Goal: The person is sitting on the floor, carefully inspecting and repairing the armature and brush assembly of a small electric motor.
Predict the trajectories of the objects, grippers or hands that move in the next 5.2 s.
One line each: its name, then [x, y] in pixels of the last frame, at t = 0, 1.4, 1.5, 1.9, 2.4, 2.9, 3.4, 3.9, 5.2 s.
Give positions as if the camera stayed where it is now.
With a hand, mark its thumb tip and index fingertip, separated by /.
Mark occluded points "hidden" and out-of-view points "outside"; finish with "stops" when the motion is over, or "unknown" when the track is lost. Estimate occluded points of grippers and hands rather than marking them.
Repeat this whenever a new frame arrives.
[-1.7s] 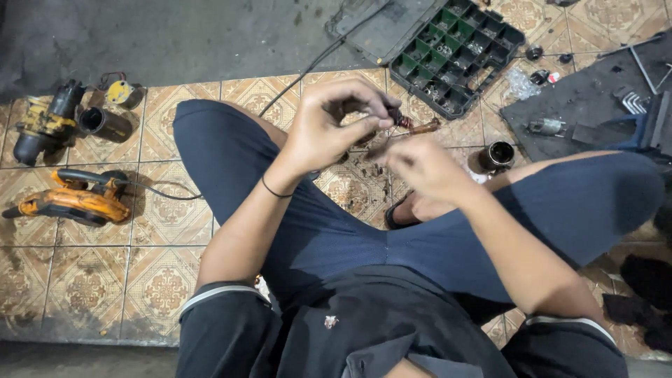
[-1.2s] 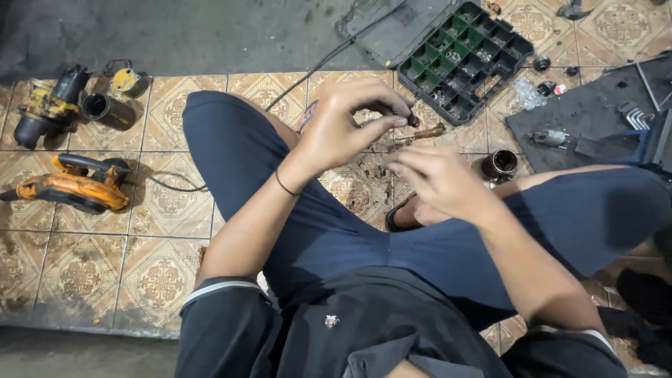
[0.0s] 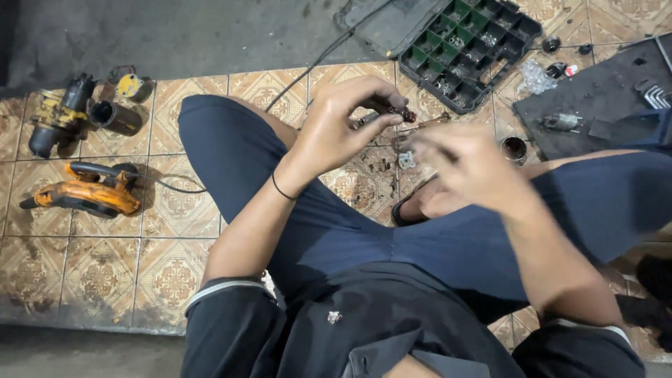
small motor armature with copper windings: [403, 113] [420, 146] [413, 126] [412, 135] [399, 110] [393, 103] [410, 150] [398, 135] [418, 143]
left hand: [403, 119]/[401, 105] [414, 146]/[420, 113] [405, 131]/[402, 101] [407, 135]/[398, 109] [397, 118]/[389, 111] [389, 114]/[390, 107] [403, 153]/[408, 142] [404, 139]/[408, 134] [407, 148]/[414, 150]
right hand: [423, 148]/[414, 146] [439, 129]/[437, 116] [409, 146]/[404, 148] [424, 129]/[420, 141] [399, 149]/[391, 146] [408, 154]/[402, 150] [437, 132]/[430, 127] [448, 129]/[443, 133] [453, 143]/[444, 139]

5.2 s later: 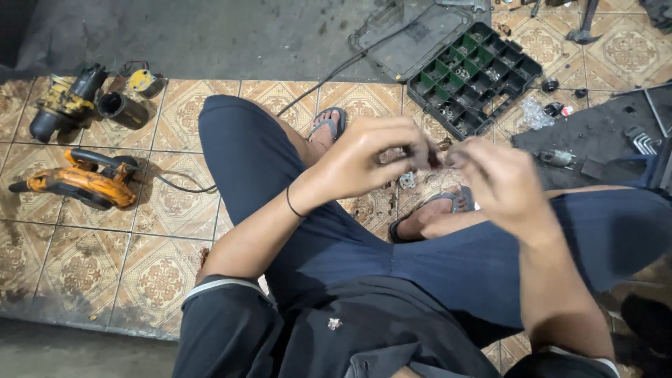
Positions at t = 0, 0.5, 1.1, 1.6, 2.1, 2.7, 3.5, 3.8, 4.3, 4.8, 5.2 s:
small motor armature with copper windings: [430, 158] [434, 173] [426, 139] [426, 143] [427, 164] [415, 147] [409, 152] [459, 105] [510, 135] outside [453, 56]
left hand: [419, 162]/[427, 164] [421, 174]/[418, 169] [412, 147]/[410, 154] [416, 149]/[420, 153] [418, 167]/[417, 158] [418, 148]/[419, 129] [405, 150]/[395, 146] [451, 104]/[433, 83] [498, 140]/[524, 127] [430, 8]/outside [447, 61]/[451, 48]
right hand: [461, 161]/[452, 156] [458, 159]/[450, 150] [415, 181]/[403, 186] [447, 164]/[437, 169] [439, 164]/[435, 154] [426, 159]/[421, 147] [448, 168]/[441, 164] [529, 81]/[532, 69] [589, 51]/[606, 40] [479, 67]/[470, 61] [531, 77]/[516, 71]

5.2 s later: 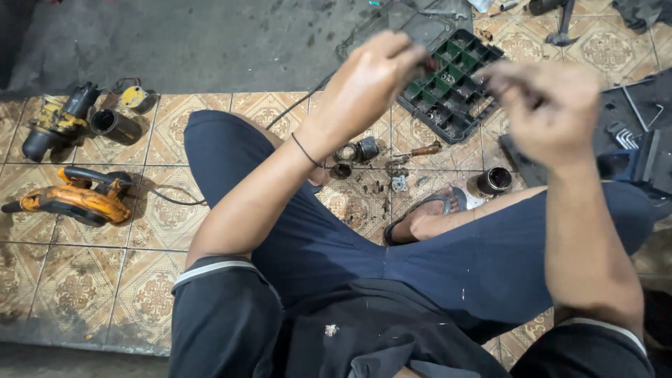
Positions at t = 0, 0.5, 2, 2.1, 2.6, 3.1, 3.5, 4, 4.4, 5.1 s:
small motor armature with copper windings: [426, 64] [433, 64] [447, 93] [436, 85] [441, 100] [447, 113] [437, 76] [446, 83] [439, 111] [448, 97]
left hand: [421, 68]/[423, 57] [419, 74]/[433, 49] [435, 109]/[445, 84] [421, 97]/[432, 76] [424, 109]/[446, 88] [423, 117]/[438, 103] [416, 83]/[427, 67] [425, 92]/[435, 75] [421, 114]/[425, 103] [434, 98]/[439, 87]
right hand: [499, 80]/[485, 75] [441, 124]/[427, 120] [441, 109]/[426, 109] [422, 127]/[413, 127] [438, 96]/[428, 88] [453, 91]/[453, 84] [436, 114]/[431, 120] [402, 137]/[388, 139] [437, 96]/[443, 108] [429, 139]/[434, 148]

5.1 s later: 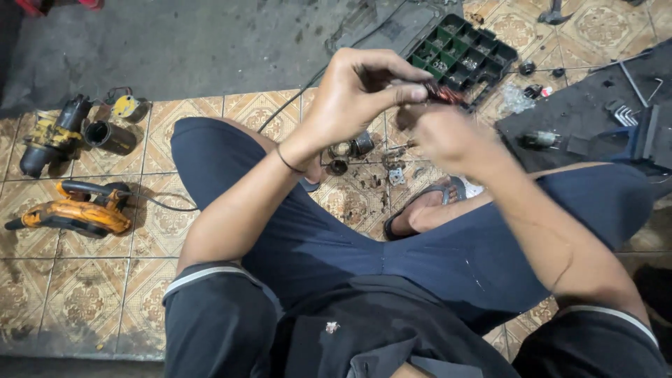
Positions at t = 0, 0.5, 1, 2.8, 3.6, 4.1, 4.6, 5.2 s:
small motor armature with copper windings: [437, 93] [435, 105] [398, 47] hidden [404, 190] [332, 152] [338, 80] [367, 131]
left hand: [423, 95]/[427, 83] [415, 104]/[420, 92] [389, 54]/[387, 45] unknown
right hand: [422, 135]/[427, 144] [444, 107]/[439, 116] [427, 123]/[423, 114] [436, 186]/[423, 180] [444, 135]/[431, 129] [452, 157]/[439, 137] [419, 222]/[411, 223] [398, 221]/[391, 221]

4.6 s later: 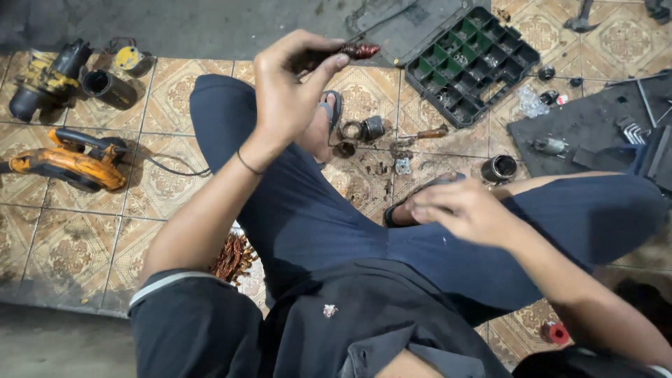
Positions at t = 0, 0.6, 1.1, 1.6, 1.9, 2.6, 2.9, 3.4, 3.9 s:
small motor armature with copper windings: [355, 50] [381, 110] [401, 169] [394, 177] [374, 140] [394, 203] [356, 101] [286, 75] [181, 29]
left hand: [344, 68]/[344, 52] [371, 125]/[368, 114] [381, 170]/[374, 164] [379, 176]/[372, 170] [367, 141]/[362, 141] [378, 189]/[378, 183] [354, 114]/[348, 106] [275, 87]/[276, 83] [214, 6]/[200, 6]
right hand: [425, 209]/[416, 210] [402, 206]/[394, 206] [395, 175]/[386, 177] [420, 149]/[417, 145] [398, 203]/[391, 192] [424, 151]/[416, 146] [388, 188]/[388, 208] [471, 159]/[471, 161] [441, 216]/[427, 199]

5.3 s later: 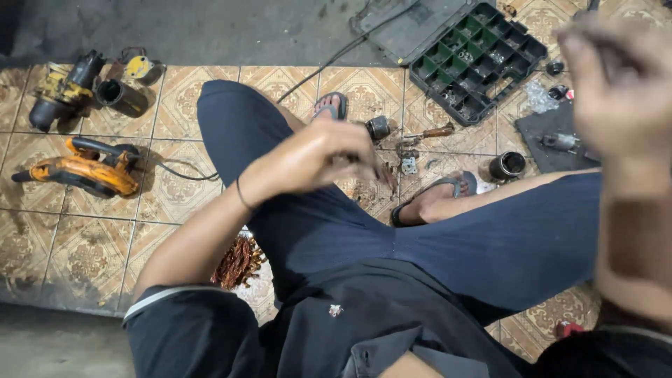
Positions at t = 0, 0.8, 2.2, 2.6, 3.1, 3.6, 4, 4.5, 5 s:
small motor armature with copper windings: [382, 174] [418, 155] [405, 135] [420, 163] [416, 177] [420, 184] [407, 137] [395, 134] [406, 153]
left hand: [369, 175]/[372, 169] [390, 164]/[388, 154] [388, 142]/[391, 140] [398, 165]/[399, 162] [396, 173]/[396, 170] [400, 180]/[402, 176] [390, 142]/[393, 143] [380, 139]/[382, 139] [391, 156]/[391, 154]
right hand: [561, 48]/[569, 31] [419, 142]/[409, 147] [423, 185]/[407, 170] [415, 159]/[403, 164] [423, 155]/[407, 158] [436, 144]/[426, 132] [418, 177]/[406, 188] [396, 195]/[388, 189] [397, 200]/[377, 196]

